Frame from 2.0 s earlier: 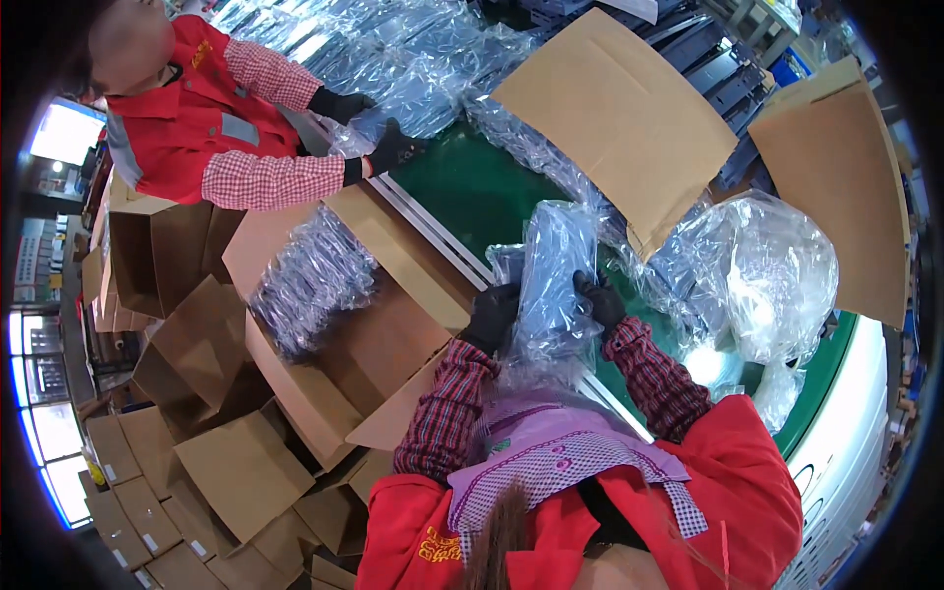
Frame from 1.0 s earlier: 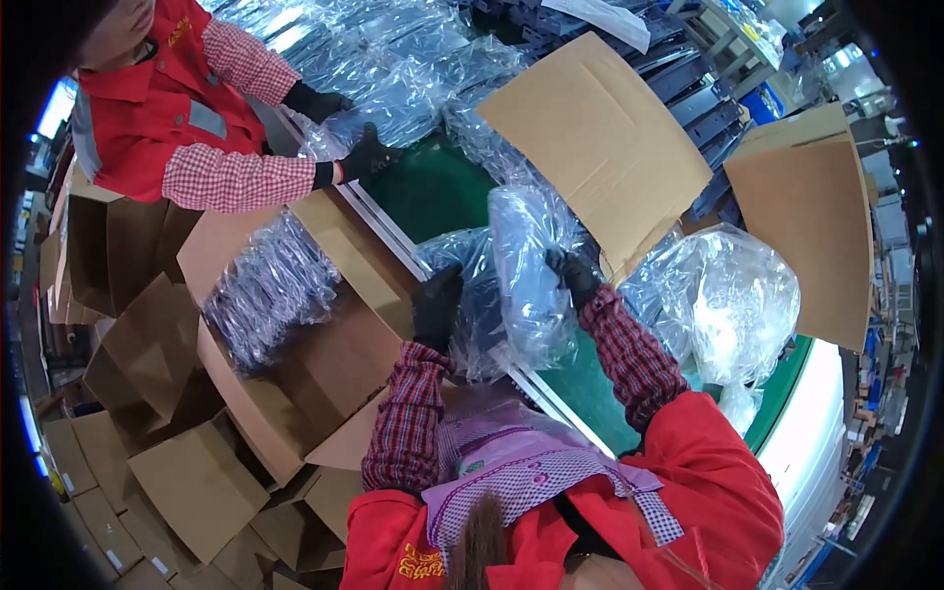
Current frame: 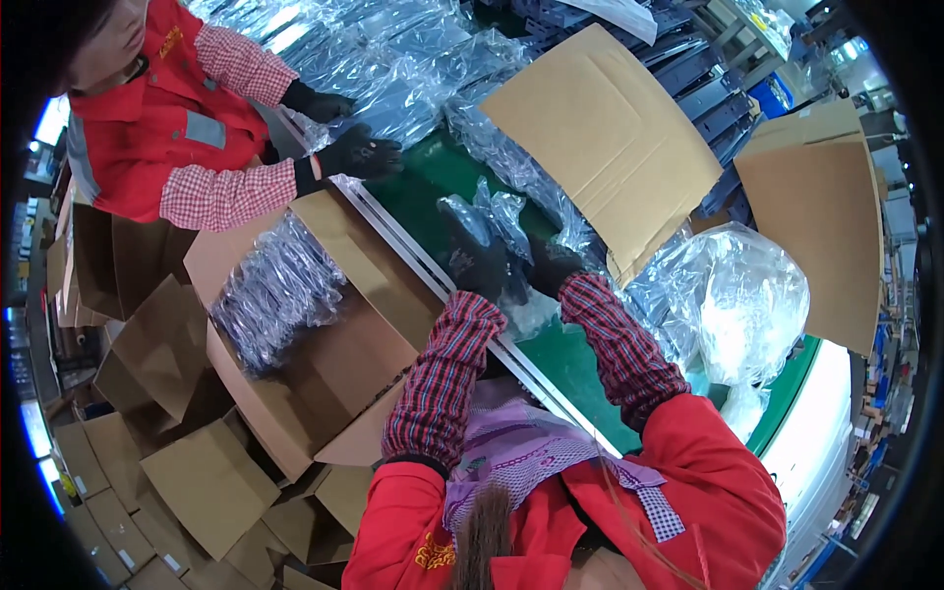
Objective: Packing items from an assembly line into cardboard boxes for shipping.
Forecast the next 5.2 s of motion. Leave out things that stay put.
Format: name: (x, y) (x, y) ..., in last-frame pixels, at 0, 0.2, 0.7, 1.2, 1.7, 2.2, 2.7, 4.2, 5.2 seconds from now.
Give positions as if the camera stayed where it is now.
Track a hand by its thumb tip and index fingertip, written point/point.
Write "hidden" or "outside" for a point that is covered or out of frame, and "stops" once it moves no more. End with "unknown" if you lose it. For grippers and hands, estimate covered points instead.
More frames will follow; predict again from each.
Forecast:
bundle of plastic-wrapped gray panels: (501, 243) (520, 253) (519, 257) (527, 269) (478, 308) (325, 400) (349, 361) stops
left hand: (493, 234)/(457, 211) (496, 218)/(462, 195) (506, 190)/(489, 184) (512, 207)/(498, 197) (444, 260)/(428, 244) (281, 373)/(286, 364) (311, 347)/(315, 338) (307, 350)/(303, 342) (305, 332)/(309, 324)
right hand: (524, 266)/(530, 233) (532, 273)/(530, 237) (536, 283)/(526, 249) (563, 294)/(544, 287) (511, 333)/(491, 321) (362, 395)/(348, 395) (366, 370)/(363, 365) (386, 378)/(385, 361) (374, 376)/(379, 357)

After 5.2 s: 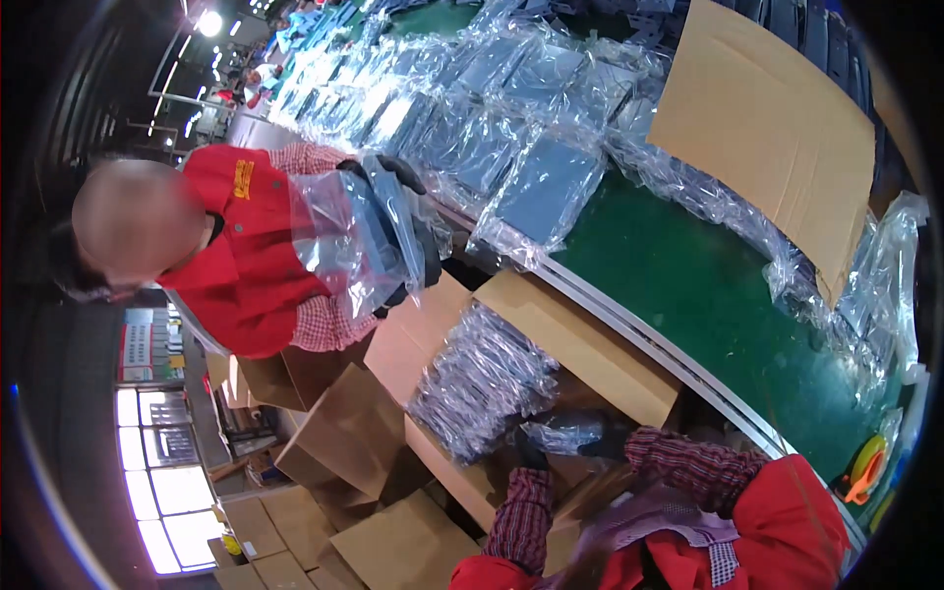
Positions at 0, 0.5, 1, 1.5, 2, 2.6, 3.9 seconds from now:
bundle of plastic-wrapped gray panels: (566, 434) (568, 426) (571, 426) (566, 425) (567, 436) (530, 432) (604, 370)
left hand: (515, 422)/(519, 411) (513, 421)/(523, 414) (518, 425)/(519, 424) (525, 423)/(529, 418) (531, 440)/(524, 421) (519, 478)/(499, 449) (575, 426)/(561, 396)
right hand: (588, 441)/(591, 420) (608, 421)/(605, 410) (587, 413)/(590, 401) (583, 422)/(588, 409) (590, 407)/(588, 392) (576, 420)/(577, 387) (666, 353)/(664, 310)

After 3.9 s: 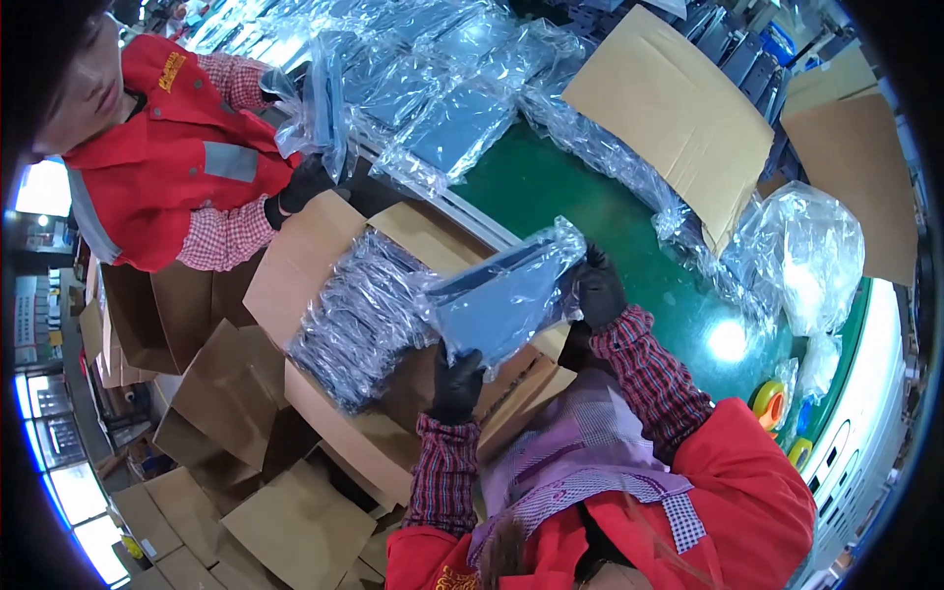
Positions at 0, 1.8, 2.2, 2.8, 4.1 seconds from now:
bundle of plastic-wrapped gray panels: (504, 299) (481, 395) (447, 388) (443, 389) (422, 392)
left hand: (474, 360)/(458, 330) (466, 435)/(459, 410) (450, 440)/(438, 421) (429, 449)/(413, 415) (422, 405)/(431, 394)
right hand: (567, 282)/(566, 242) (499, 349)/(476, 337) (506, 424)/(483, 415) (461, 400)/(458, 384) (444, 424)/(448, 393)

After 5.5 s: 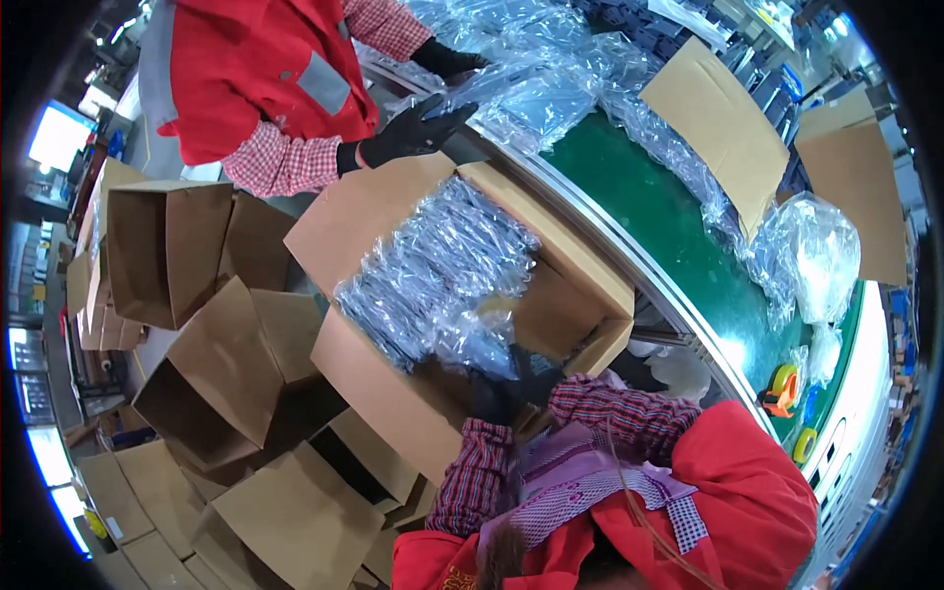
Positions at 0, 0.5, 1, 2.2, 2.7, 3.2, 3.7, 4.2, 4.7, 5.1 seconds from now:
bundle of plastic-wrapped gray panels: (481, 345) (463, 363) (458, 370) (479, 393) (468, 390) (472, 401) (477, 404) (477, 404) (462, 399) (434, 397)
left hand: (496, 364)/(478, 351) (470, 372)/(469, 359) (471, 384)/(463, 375) (461, 369)/(449, 359) (454, 378)/(447, 365) (458, 379)/(446, 362) (466, 385)/(441, 369) (470, 391)/(444, 363) (465, 401)/(451, 379) (455, 420)/(431, 394)
right hand: (495, 385)/(509, 353) (495, 377)/(506, 359) (483, 385)/(492, 371) (489, 401)/(471, 371) (479, 419)/(470, 399) (480, 418)/(481, 400) (485, 401)/(485, 390) (475, 340)/(481, 336) (666, 342)/(667, 335) (764, 267)/(766, 255)

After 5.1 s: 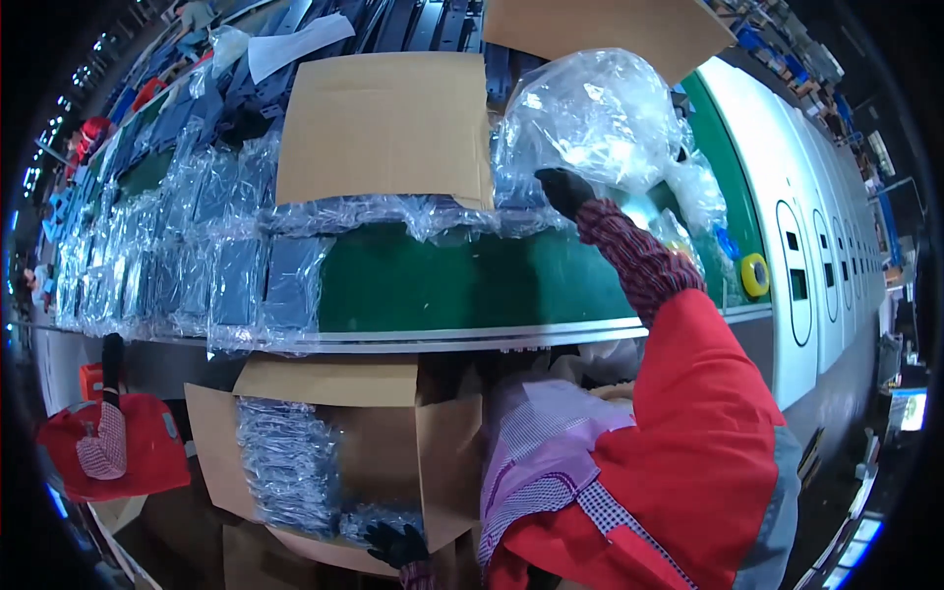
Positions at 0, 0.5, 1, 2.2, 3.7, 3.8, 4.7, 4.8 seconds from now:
large clear plastic bag: (590, 121) (630, 120) (612, 124) (611, 132) stops
plastic-wrapped gray panel: hidden (566, 172) (566, 172) (570, 280) (577, 261) (575, 259) (564, 318) (520, 333)
plastic-wrapped gray panel: hidden hidden hidden (570, 297) (574, 234) stops
right hand: (550, 187)/(544, 172) (614, 164)/(623, 151) (565, 177)/(561, 173) (585, 268)/(547, 247) (590, 297)/(585, 299) (589, 285)/(589, 263) (597, 307)/(606, 281) (558, 316)/(567, 285)

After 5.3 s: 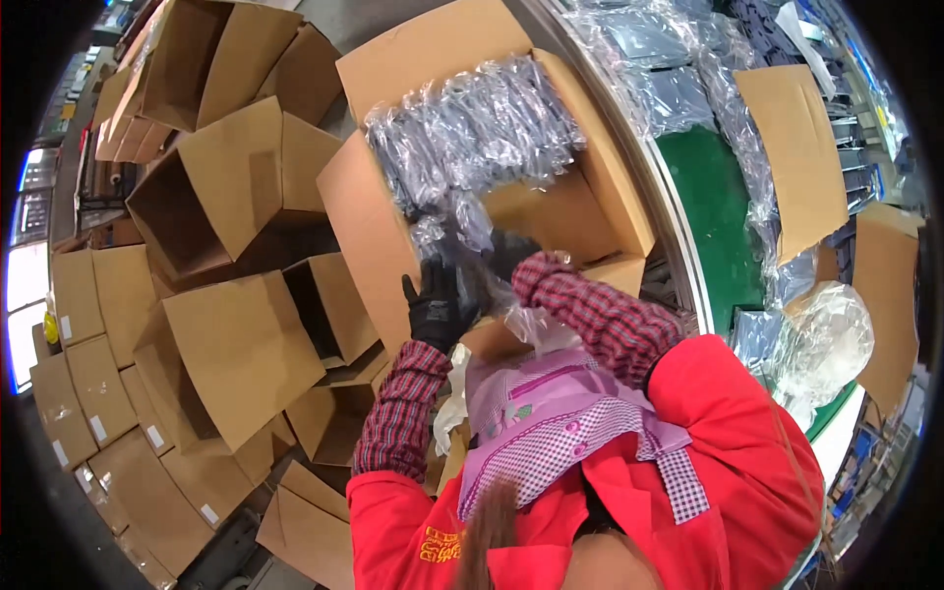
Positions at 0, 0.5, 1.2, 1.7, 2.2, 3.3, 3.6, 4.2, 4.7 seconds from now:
plastic-wrapped gray panel: (479, 254) (454, 258) (465, 275) (464, 267) (464, 266) (463, 250) stops
left hand: (469, 300)/(448, 262) (462, 322)/(457, 293) (471, 267)/(468, 251) (476, 264)/(469, 242) (473, 255)/(462, 229) (554, 232)/(539, 199) (568, 194)/(557, 155) unknown
right hand: (483, 252)/(497, 240) (466, 267)/(482, 244) (533, 339)/(516, 318) (813, 389)/(825, 379) (741, 267)/(753, 248) (568, 117)/(556, 104) (570, 119)/(560, 106) (569, 131)/(555, 118) unknown

